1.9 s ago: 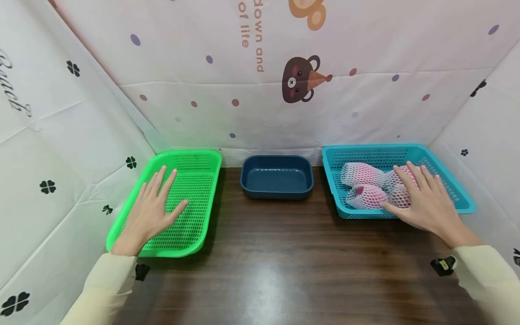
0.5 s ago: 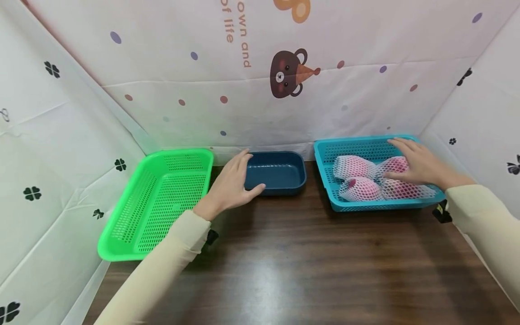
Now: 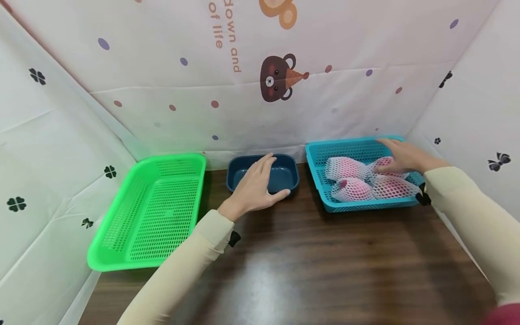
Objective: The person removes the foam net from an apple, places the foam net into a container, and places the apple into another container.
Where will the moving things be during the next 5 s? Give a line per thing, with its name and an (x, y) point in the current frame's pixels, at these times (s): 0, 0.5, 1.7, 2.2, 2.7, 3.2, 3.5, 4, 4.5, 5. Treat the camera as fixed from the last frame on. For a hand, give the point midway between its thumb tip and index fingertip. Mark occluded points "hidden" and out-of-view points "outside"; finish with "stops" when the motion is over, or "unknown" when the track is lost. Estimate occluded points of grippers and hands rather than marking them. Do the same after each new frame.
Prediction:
left hand: (284, 175) (302, 181) (327, 192) unknown
right hand: (379, 155) (382, 157) (387, 168) (388, 167) (385, 168) (383, 170) (385, 169) (383, 170) (383, 167) (385, 157)

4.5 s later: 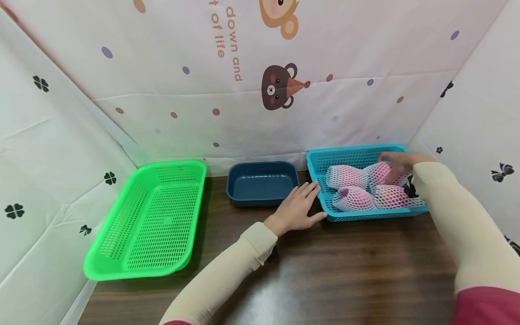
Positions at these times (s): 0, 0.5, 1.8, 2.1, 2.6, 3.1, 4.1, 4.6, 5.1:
pink-red apple: (388, 172) (388, 166) (394, 157) (394, 157) (386, 159) (371, 167) (356, 178) (342, 182) (323, 185)
white foam net sleeve: (383, 173) (383, 167) (388, 157) (389, 158) (380, 160) (365, 168) (350, 180) (336, 184) (316, 188)
right hand: (385, 175) (386, 165) (394, 156) (394, 155) (385, 158) (372, 166) (355, 180) (340, 182) (321, 186)

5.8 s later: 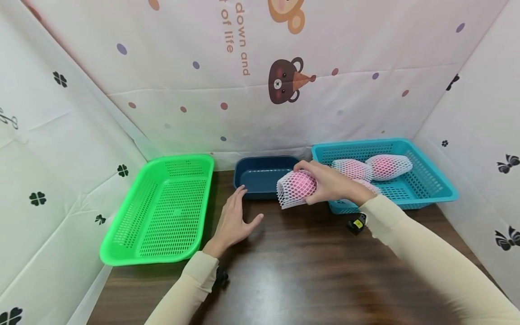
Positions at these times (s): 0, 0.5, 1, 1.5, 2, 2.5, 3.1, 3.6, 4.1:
pink-red apple: (302, 185) (290, 193) (283, 205) (276, 214) (275, 214) (276, 214) (277, 213) stops
white foam net sleeve: (297, 188) (285, 196) (278, 207) (271, 216) (271, 216) (272, 216) (273, 215) stops
right hand: (300, 187) (288, 194) (281, 205) (274, 215) (273, 215) (274, 215) (276, 214) (280, 214) (284, 214)

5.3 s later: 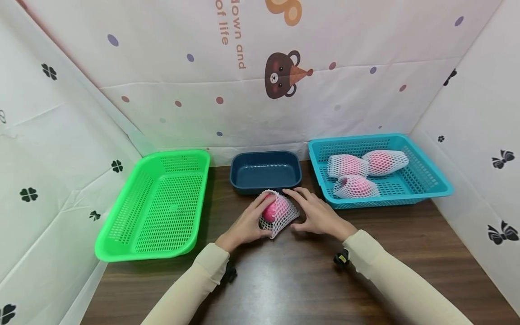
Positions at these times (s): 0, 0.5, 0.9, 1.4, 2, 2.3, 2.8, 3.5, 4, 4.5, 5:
pink-red apple: (275, 210) (273, 211) (272, 210) (265, 210) (258, 211) (254, 212) (245, 213) stops
white foam net sleeve: (280, 211) (281, 210) (279, 209) (273, 208) (266, 208) (264, 208) (265, 201) (265, 188) (256, 172) (251, 165) (251, 165)
left hand: (276, 217) (275, 213) (271, 213) (261, 214) (258, 215) (256, 214) (247, 216) stops
right hand: (290, 210) (291, 210) (289, 210) (283, 213) (282, 206) (282, 205) (281, 195) (273, 177) (264, 166) (259, 155) (260, 155)

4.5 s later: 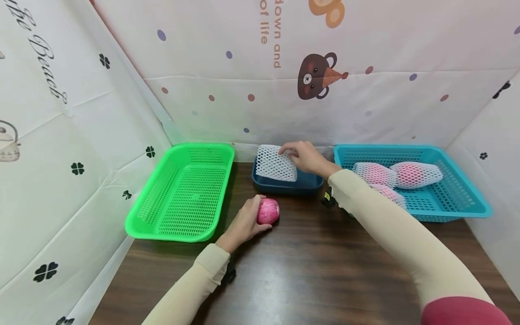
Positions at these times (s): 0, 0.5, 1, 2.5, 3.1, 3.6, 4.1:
right hand: (285, 155) (285, 155) (283, 157) (278, 172) (281, 173) (283, 172) (285, 183)

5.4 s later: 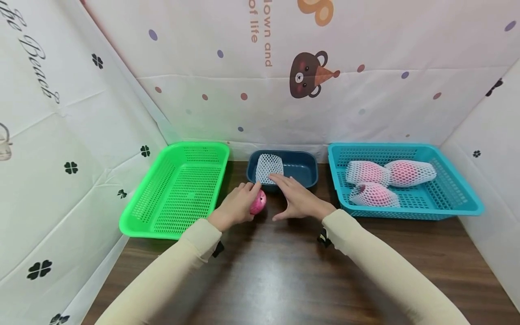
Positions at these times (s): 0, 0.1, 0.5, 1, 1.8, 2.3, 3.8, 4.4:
pink-red apple: (256, 201) (254, 199) (242, 183) (219, 165) (192, 161) (181, 165) (178, 171) (177, 177)
left hand: (258, 204) (257, 201) (244, 185) (222, 167) (194, 162) (183, 167) (180, 173) (180, 177)
right hand: (271, 198) (269, 197) (263, 197) (253, 198) (233, 197) (223, 197) (207, 201) (207, 201)

